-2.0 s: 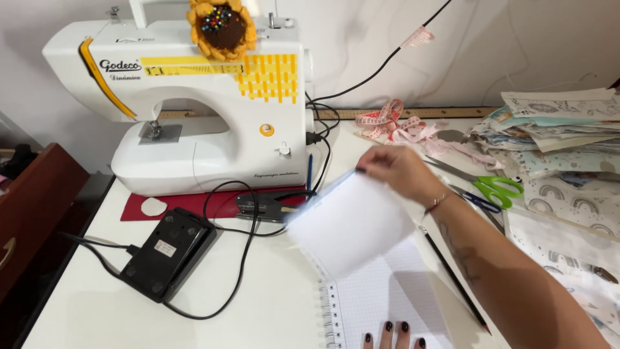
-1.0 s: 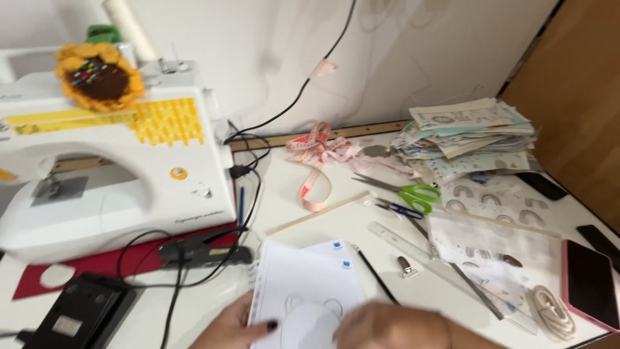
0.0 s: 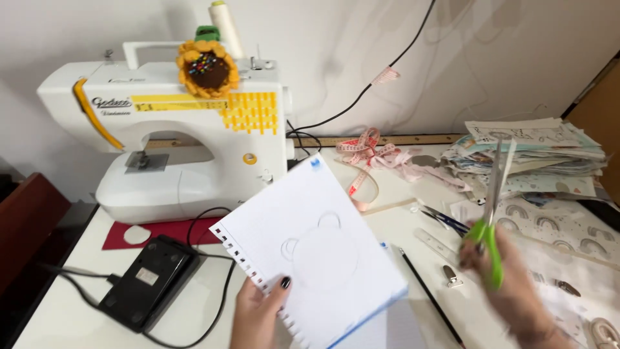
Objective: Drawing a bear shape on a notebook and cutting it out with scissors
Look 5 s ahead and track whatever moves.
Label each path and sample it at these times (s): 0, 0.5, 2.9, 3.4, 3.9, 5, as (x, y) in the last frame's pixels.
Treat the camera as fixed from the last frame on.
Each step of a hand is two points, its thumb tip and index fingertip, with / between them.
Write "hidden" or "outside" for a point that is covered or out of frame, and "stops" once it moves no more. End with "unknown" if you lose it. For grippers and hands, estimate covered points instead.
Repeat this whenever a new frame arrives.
grid paper sheet with bear drawing: (310, 252) (364, 256) (329, 238) (323, 241) (319, 257) (337, 276)
green-handled scissors: (489, 218) (490, 225) hidden hidden hidden outside
left hand: (288, 282)/(280, 265) (240, 283)/(143, 270) (355, 303)/(342, 281) (351, 304)/(315, 270) (350, 323)/(338, 294) outside/(362, 341)
right hand: (474, 254)/(461, 232) (435, 250)/(453, 223) unknown

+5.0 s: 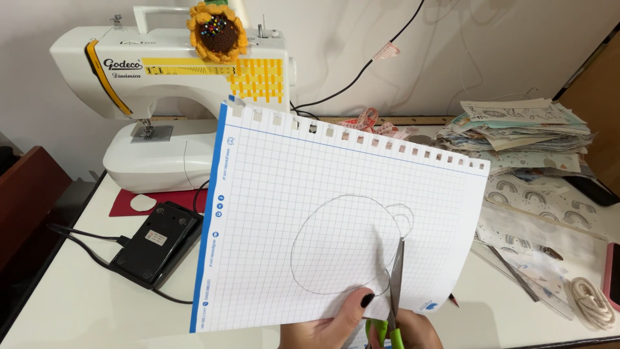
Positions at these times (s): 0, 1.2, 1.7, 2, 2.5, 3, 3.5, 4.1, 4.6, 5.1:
grid paper sheet with bear drawing: (337, 225) (346, 209) (344, 209) (350, 212) (378, 237) (375, 225) (363, 221) (359, 223) (352, 224) (350, 221)
green-handled scissors: (392, 312) (391, 303) (388, 303) (390, 305) (421, 304) (408, 282) (400, 273) (400, 274) (394, 271) (393, 271)
left hand: (367, 293)/(359, 281) (360, 295)/(342, 250) (355, 292)/(350, 259) (257, 273)/(270, 235) (306, 224)/(308, 179) (298, 242)/(289, 219) (302, 244)/(292, 215) (294, 237)/(277, 203) stops
right hand: (377, 340)/outside (379, 326)/(379, 328) (380, 328)/(373, 325) (383, 333)/(378, 321) (404, 327)/(395, 303) (392, 312)/(386, 319) (377, 290)/(378, 294) (382, 302)/(379, 311) (377, 301)/(375, 304) (374, 300)/(379, 302)

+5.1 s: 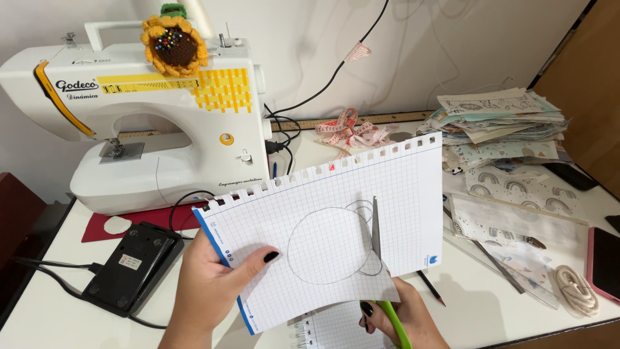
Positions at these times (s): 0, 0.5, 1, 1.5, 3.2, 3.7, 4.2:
grid paper sheet with bear drawing: (329, 230) (329, 233) (329, 236) (329, 239) (334, 257) (345, 263) (339, 266)
left hand: (270, 254)/(251, 219) (266, 252)/(246, 214) (262, 252)/(241, 214) (260, 251)/(242, 211) (275, 270)/(264, 235) (291, 298)/(263, 257) (281, 298)/(264, 257)
right hand: (361, 307)/(368, 307) (375, 312)/(376, 316) (371, 312)/(382, 324) (380, 313)/(384, 325) unknown

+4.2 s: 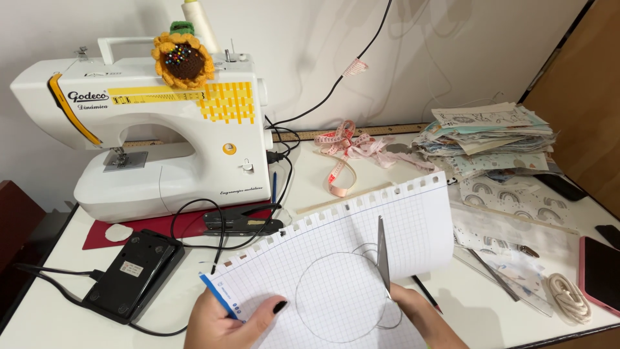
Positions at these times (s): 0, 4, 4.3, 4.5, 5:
grid paper sheet with bear drawing: (337, 271) (330, 289) (326, 288) (322, 287) (317, 287)
green-handled scissors: (386, 281) hidden (379, 295) stops
left hand: (280, 302)/(263, 262) (264, 314)/(239, 275) (259, 311)/(238, 268) (254, 307)/(240, 261) (251, 302)/(242, 251)

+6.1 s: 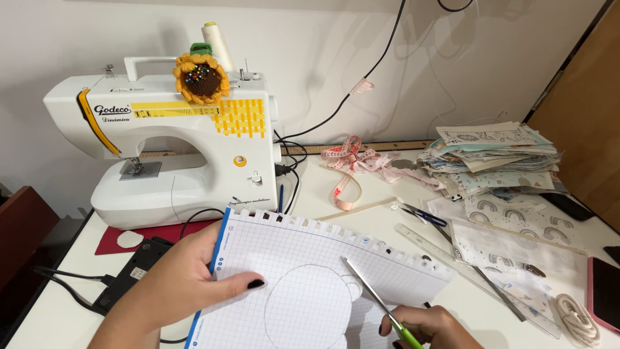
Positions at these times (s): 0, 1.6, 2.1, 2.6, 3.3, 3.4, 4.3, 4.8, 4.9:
grid paper sheet with bear drawing: (315, 289) (319, 231) (308, 210) (322, 226) (320, 223) (319, 224) (341, 236) stops
green-handled scissors: (386, 312) (372, 296) (379, 300) (377, 294) (376, 296) (376, 297) (370, 310) stops
left hand: (256, 280)/(262, 237) (322, 276)/(319, 271) (301, 269)/(301, 264) (312, 287)/(309, 288) (310, 291)/(311, 289) (310, 292)/(309, 291) (300, 290)/(299, 285) (296, 290)/(293, 289) (294, 290)/(292, 290)
right hand: outside/(388, 344) (362, 314)/(348, 306) (364, 334)/(346, 298) (368, 327)/(347, 292) (364, 316)/(349, 303) (363, 332)/(349, 306) (355, 341)/(351, 332) (356, 345)/(352, 338) (357, 346)/(352, 339)

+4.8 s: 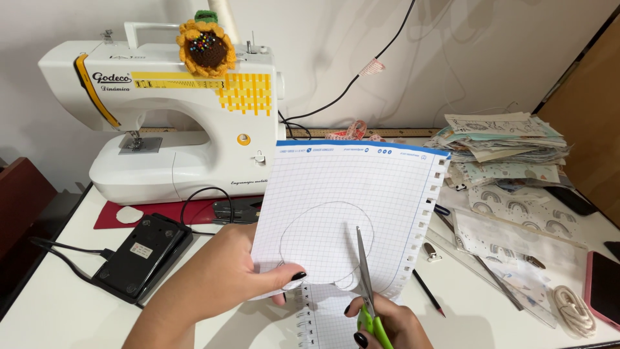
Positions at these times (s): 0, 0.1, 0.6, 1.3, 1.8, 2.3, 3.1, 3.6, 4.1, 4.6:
grid paper sheet with bear drawing: (347, 219) (347, 219) (350, 220) (352, 224) (343, 223) (337, 225) (341, 228) (344, 231) stops
green-handled scissors: (368, 299) (368, 299) (367, 302) (377, 299) (381, 289) (383, 291) (382, 297) stops
left hand: (299, 271)/(297, 271) (298, 272)/(295, 271) (294, 273)/(290, 264) (311, 284)/(311, 279) (328, 302)/(323, 300) (326, 306)/(321, 290) (314, 302)/(309, 302) (304, 300)/(304, 288) (299, 293)/(302, 289) (290, 290)/(293, 288)
right hand: (355, 328)/(351, 321) (356, 328)/(351, 322) (360, 333)/(351, 327) (354, 328)/(343, 302) (358, 323)/(355, 323) (359, 321)/(358, 322) (364, 318)/(350, 307) (368, 317)/(351, 312) (368, 318)/(357, 319) (372, 327)/(357, 323)

